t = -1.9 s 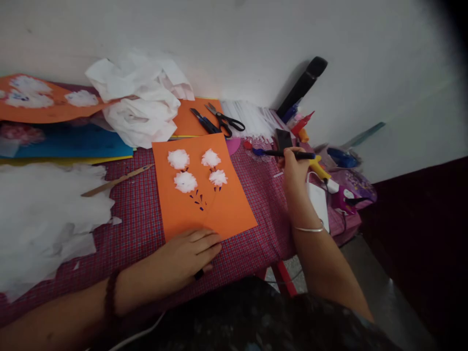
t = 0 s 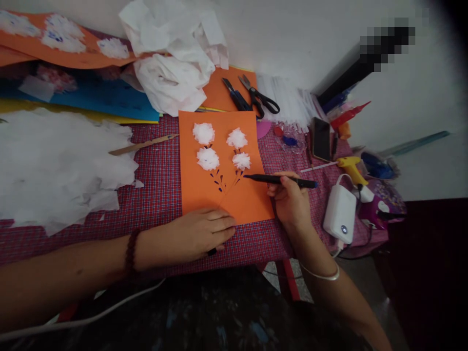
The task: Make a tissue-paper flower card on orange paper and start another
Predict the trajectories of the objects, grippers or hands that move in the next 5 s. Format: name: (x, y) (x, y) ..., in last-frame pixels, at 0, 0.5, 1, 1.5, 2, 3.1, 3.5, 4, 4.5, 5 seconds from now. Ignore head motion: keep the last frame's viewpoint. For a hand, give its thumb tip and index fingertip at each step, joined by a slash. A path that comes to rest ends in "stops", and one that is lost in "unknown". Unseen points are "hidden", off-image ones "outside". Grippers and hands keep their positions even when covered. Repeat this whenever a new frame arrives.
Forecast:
black marker pen with blue end: (280, 180) (325, 145) (317, 144) (269, 178) (292, 163) (317, 142) (319, 148) (275, 187) (272, 197) (271, 197)
left hand: (225, 245)/(235, 236) (225, 243)/(237, 234) (224, 245)/(235, 236) (223, 245)/(235, 236) (224, 245)/(235, 236) (223, 242)/(236, 234) (224, 244)/(236, 235) (226, 257)/(236, 240) (226, 254)/(237, 237) (225, 253)/(236, 238)
right hand: (281, 178)/(278, 176) (325, 137)/(324, 141) (320, 141)/(316, 142) (267, 174)/(264, 173) (299, 159)/(292, 160) (320, 132)/(316, 139) (318, 145)/(313, 145) (273, 182)/(270, 183) (268, 193)/(266, 192) (271, 193)/(267, 192)

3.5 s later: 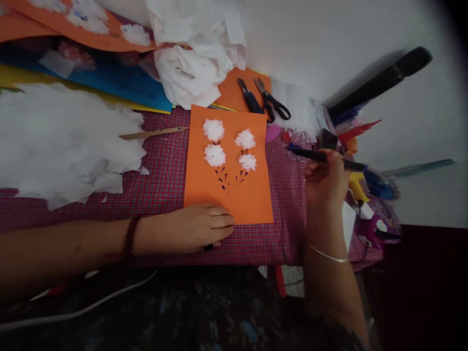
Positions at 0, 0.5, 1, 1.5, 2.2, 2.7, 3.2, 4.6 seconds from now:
black marker pen with blue end: (326, 158) (278, 190) (274, 200) (273, 200) (327, 154) (320, 153) (280, 208) (282, 209)
left hand: (220, 241)/(233, 233) (221, 254)/(233, 238) (221, 251)/(234, 236) (221, 250)/(233, 236) (223, 249)/(233, 236) (221, 249)/(234, 236) (223, 266)/(235, 249) (223, 264)/(236, 250)
right hand: (326, 154)/(320, 154) (277, 185)/(273, 186) (271, 196)/(268, 194) (273, 196)/(270, 194) (334, 144)/(329, 151) (323, 149)/(323, 148) (280, 205)/(280, 203) (285, 207)/(280, 206)

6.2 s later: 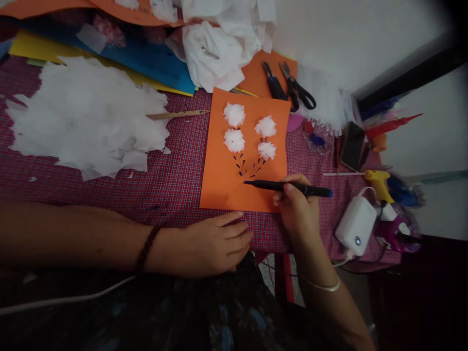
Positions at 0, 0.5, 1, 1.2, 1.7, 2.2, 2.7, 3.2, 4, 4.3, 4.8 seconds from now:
black marker pen with blue end: (288, 187) (279, 185) (278, 186) (283, 184) (359, 149) (340, 146) (300, 201) (280, 213) (290, 213) (322, 234) (293, 278)
black marker cap: hidden hidden hidden hidden hidden hidden hidden hidden (226, 244) (228, 209) (149, 301)
left hand: (239, 266)/(246, 251) (237, 248)/(245, 229) (237, 246)/(245, 228) (237, 246)/(245, 228) (235, 246)/(242, 230) (229, 244)/(244, 232) (230, 244)/(246, 233) (232, 246)/(248, 233) (249, 245)/(239, 249) (237, 217)/(230, 221) (189, 330)/(188, 294)
right hand: (283, 184)/(283, 183) (273, 182)/(275, 182) (272, 181)/(273, 183) (281, 177)/(280, 182) (360, 141)/(355, 143) (345, 136)/(339, 140) (297, 194)/(295, 191) (274, 209)/(272, 204) (295, 208)/(291, 204) (324, 234)/(321, 226) (301, 283)/(291, 264)

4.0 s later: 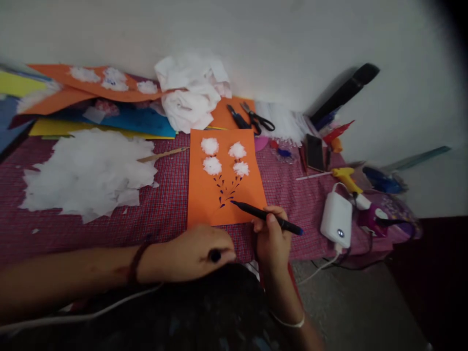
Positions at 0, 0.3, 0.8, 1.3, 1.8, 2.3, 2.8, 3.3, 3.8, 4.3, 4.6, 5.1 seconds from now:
black marker pen with blue end: (267, 216) (288, 227) (264, 266) (230, 290) (194, 301) outside outside (175, 311) (306, 214) (351, 167) hidden hidden
black marker cap: (214, 255) (212, 223) (144, 312) (161, 302) (141, 310) (130, 344) outside (125, 321) (294, 188) (347, 155) hidden hidden
left hand: (234, 251)/(228, 259) (221, 228)/(217, 233) (181, 332)/(181, 306) (173, 323)/(177, 320) (157, 267)/(179, 283) unknown
right hand: (270, 212)/(267, 209) (288, 226)/(287, 221) (269, 268)/(261, 255) (222, 288)/(217, 281) (201, 306)/(194, 290) outside outside (222, 315)/(211, 289) (322, 238)/(301, 237) (346, 173)/(341, 179) (337, 162)/(337, 168) (255, 159)/(257, 157)

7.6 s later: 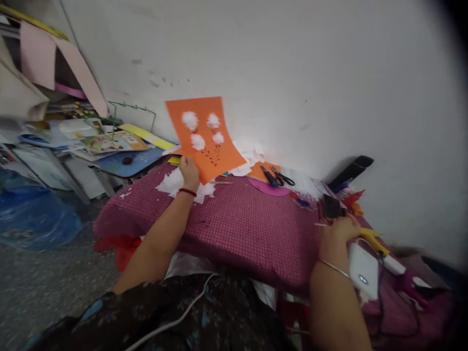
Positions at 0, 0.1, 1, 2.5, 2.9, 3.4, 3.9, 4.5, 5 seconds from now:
orange card with four white tissue flowers: (203, 137) (187, 133) (268, 179) (262, 180) (261, 179) (260, 178) stops
left hand: (191, 153)/(192, 158) (184, 150)/(186, 155) (239, 183)/(239, 188) (242, 196)/(243, 195) (240, 187)/(243, 183) (238, 184)/(240, 180) stops

